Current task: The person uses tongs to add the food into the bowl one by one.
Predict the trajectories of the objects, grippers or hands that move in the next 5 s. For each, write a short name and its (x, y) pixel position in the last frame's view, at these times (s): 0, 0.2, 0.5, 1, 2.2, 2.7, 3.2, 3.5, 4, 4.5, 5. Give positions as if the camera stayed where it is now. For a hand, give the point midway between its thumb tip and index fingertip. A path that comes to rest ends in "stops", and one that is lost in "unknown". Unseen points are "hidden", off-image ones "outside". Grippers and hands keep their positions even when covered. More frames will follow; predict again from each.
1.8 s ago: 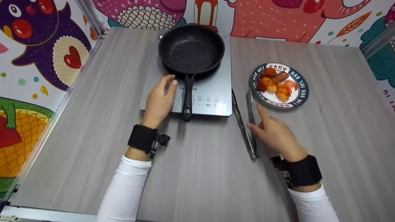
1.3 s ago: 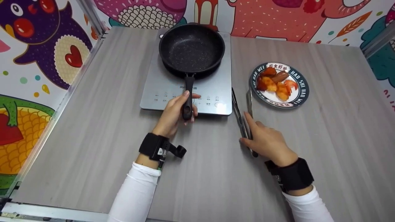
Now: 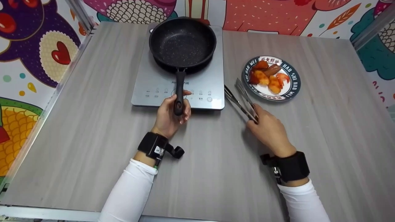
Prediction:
metal tongs: (245, 105) (244, 104) (249, 100) (258, 94) (272, 93) (272, 93) (274, 100) (274, 99) (274, 100) (276, 100) (279, 98)
right hand: (252, 115) (253, 113) (258, 110) (266, 107) (278, 105) (277, 105) (277, 106) (275, 108) (274, 111) (276, 110) (279, 110)

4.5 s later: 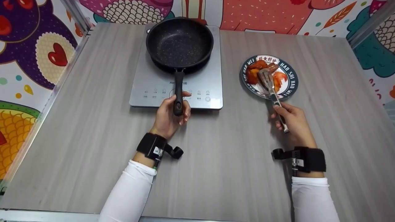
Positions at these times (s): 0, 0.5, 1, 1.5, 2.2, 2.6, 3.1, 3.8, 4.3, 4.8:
metal tongs: (274, 99) (277, 97) (278, 95) (278, 91) (263, 78) (251, 71) (234, 66) (218, 67) (212, 70) (207, 65)
orange chicken wing: (255, 73) (257, 71) (257, 67) (260, 63) (244, 47) (231, 39) (213, 33) (195, 38) (189, 43) (183, 40)
right hand: (274, 109) (277, 109) (278, 108) (278, 104) (263, 93) (251, 84) (234, 80) (219, 82) (217, 80) (211, 74)

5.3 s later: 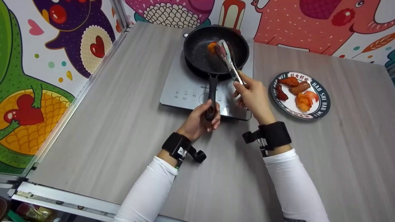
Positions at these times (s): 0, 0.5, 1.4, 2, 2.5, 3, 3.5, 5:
metal tongs: (233, 70) (230, 67) (228, 64) (225, 64) (235, 75) (239, 80) (263, 75) (311, 85)
orange chicken wing: (213, 47) (208, 47) (201, 56) stops
right hand: (235, 79) (232, 74) (230, 69) (228, 74) (241, 89) (245, 98) (265, 93) (318, 99)

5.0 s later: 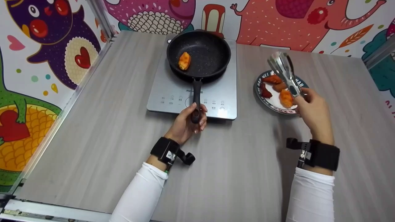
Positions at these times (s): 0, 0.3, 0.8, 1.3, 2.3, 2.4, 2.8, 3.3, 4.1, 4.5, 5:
metal tongs: (290, 81) (292, 82) (287, 91) (284, 95) (284, 101) (284, 101) (286, 99) (290, 98) (286, 99) (282, 100) (279, 98)
right hand: (298, 94) (301, 94) (294, 102) (294, 107) (293, 114) (293, 114) (295, 113) (297, 109) (296, 112) (287, 110) (286, 113)

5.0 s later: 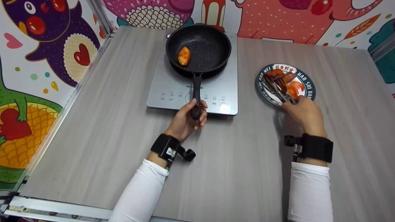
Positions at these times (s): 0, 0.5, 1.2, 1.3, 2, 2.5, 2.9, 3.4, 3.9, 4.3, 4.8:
metal tongs: (281, 93) (280, 92) (281, 87) (280, 86) (255, 74) (235, 71) (223, 65) (213, 62) (210, 61) (205, 47) (194, 41)
dark red meat piece: (272, 84) (272, 83) (272, 75) (270, 73) (245, 60) (225, 57) (212, 54) (202, 54) (200, 53) (196, 43) (188, 39)
right hand: (288, 107) (285, 104) (285, 104) (284, 104) (259, 91) (240, 86) (228, 81) (220, 75) (218, 72) (216, 60) (203, 54)

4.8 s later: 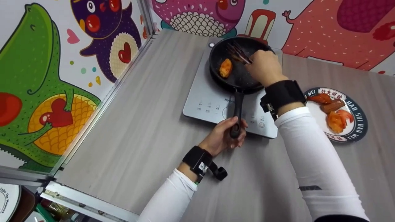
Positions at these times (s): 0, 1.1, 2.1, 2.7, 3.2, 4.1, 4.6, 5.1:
metal tongs: (242, 56) (236, 60) (260, 89) (304, 92) (341, 100) (358, 122) (356, 126) (350, 130)
right hand: (249, 70) (246, 73) (267, 103) (305, 106) (343, 115) (362, 137) (358, 140) (351, 138)

